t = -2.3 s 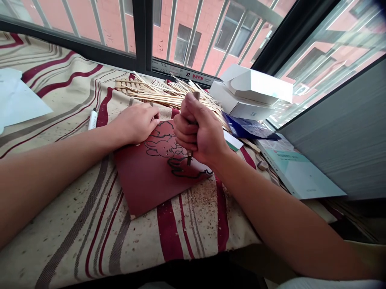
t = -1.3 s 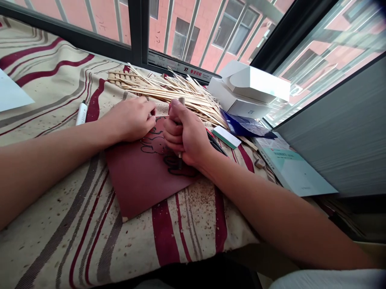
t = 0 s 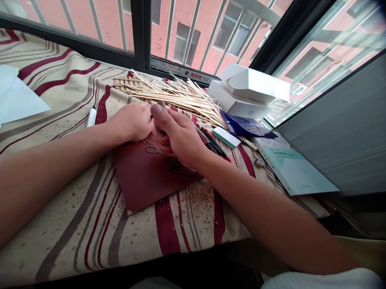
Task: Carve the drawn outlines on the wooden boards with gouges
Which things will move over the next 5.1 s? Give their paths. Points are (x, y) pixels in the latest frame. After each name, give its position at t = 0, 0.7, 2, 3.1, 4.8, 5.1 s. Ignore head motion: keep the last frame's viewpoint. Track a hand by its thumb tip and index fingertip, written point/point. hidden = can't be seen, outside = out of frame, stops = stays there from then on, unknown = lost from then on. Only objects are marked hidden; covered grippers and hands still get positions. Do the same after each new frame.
wooden-handled gouge: (169, 136) (173, 139) (180, 137) (180, 136) (176, 152) (186, 134)
left hand: (155, 124)/(153, 120) (156, 121)/(154, 118) (155, 117)/(151, 117) stops
right hand: (144, 96)/(164, 128) (157, 94)/(169, 130) (173, 94)/(181, 126) (173, 90)/(179, 128) (158, 107)/(177, 135) (179, 78)/(190, 124)

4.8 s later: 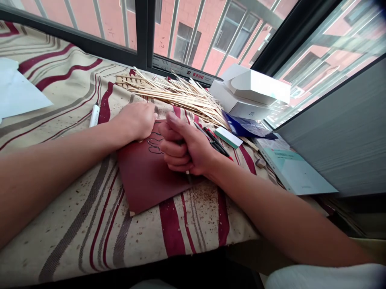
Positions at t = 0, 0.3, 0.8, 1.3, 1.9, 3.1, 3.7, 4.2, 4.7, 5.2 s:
wooden-handled gouge: (182, 150) (194, 131) (187, 134) (183, 136) (200, 128) (178, 138) (189, 134) (184, 136) (190, 136) (194, 137)
right hand: (165, 104)/(184, 133) (190, 75)/(197, 122) (173, 87)/(183, 126) (170, 99)/(183, 132) (194, 83)/(201, 121) (162, 103)/(176, 129) (179, 86)/(188, 130) (167, 94)/(180, 134) unknown

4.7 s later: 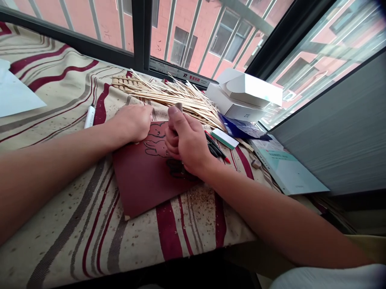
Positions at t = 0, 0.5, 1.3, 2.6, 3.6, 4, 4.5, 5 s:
wooden-handled gouge: (186, 138) (190, 138) (191, 137) (173, 142) (178, 140) (181, 139) (169, 141) (176, 150)
left hand: (151, 115)/(148, 117) (150, 115)/(147, 118) (153, 115)/(149, 117) (153, 129)/(150, 121) (152, 124)/(151, 119) (152, 124)/(150, 123) (152, 129)/(151, 121) (152, 122)/(151, 119)

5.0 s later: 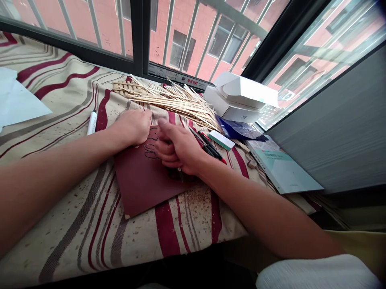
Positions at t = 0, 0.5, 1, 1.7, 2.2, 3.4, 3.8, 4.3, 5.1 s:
wooden-handled gouge: (173, 153) (186, 142) (195, 145) (205, 137) (196, 153) stops
thin metal tool with black-green handle: hidden hidden hidden hidden hidden (203, 149) (203, 149) (209, 150) (220, 160)
right hand: (154, 113)/(166, 138) (168, 98)/(178, 132) (169, 106)/(180, 141) (199, 134)/(200, 137) (204, 148)/(209, 149) (234, 176)/(223, 166) (212, 158)/(209, 154) (214, 154)/(212, 152) (227, 166)/(221, 164)

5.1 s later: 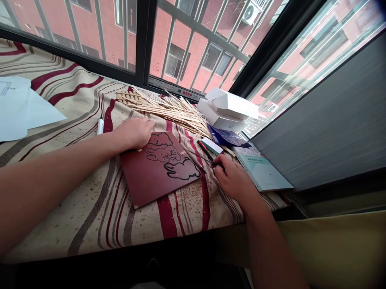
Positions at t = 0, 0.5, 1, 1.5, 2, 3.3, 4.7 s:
thin metal tool with black-green handle: (210, 162) (202, 192) (197, 188) (197, 190) (198, 189) (202, 187) (202, 191)
right hand: (217, 168)/(212, 166) (213, 203)/(201, 190) (213, 203)/(198, 189) (214, 204)/(197, 190) (216, 200)/(199, 188) (216, 199)/(200, 187) (216, 206)/(197, 191)

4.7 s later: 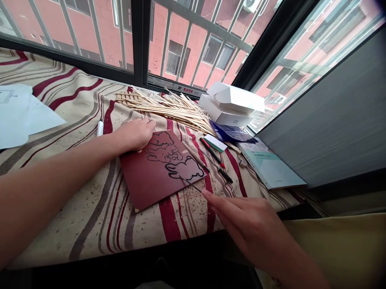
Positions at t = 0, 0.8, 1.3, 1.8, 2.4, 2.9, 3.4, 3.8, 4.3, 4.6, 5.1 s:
thin metal tool with black-green handle: (204, 193) (209, 164) stops
thin metal tool with black handle: (221, 170) (234, 171) (242, 172) (214, 192) (210, 193) (210, 192) (208, 194) (208, 192) (208, 195) stops
right hand: (221, 207)/(200, 192) (221, 171)/(215, 157) (236, 174)/(232, 172) (227, 202)/(211, 190) (223, 206)/(207, 194) (226, 205)/(209, 195) (226, 206)/(209, 196) (225, 204)/(209, 194) (223, 207)/(206, 196) (223, 211)/(205, 196) (224, 211)/(206, 196)

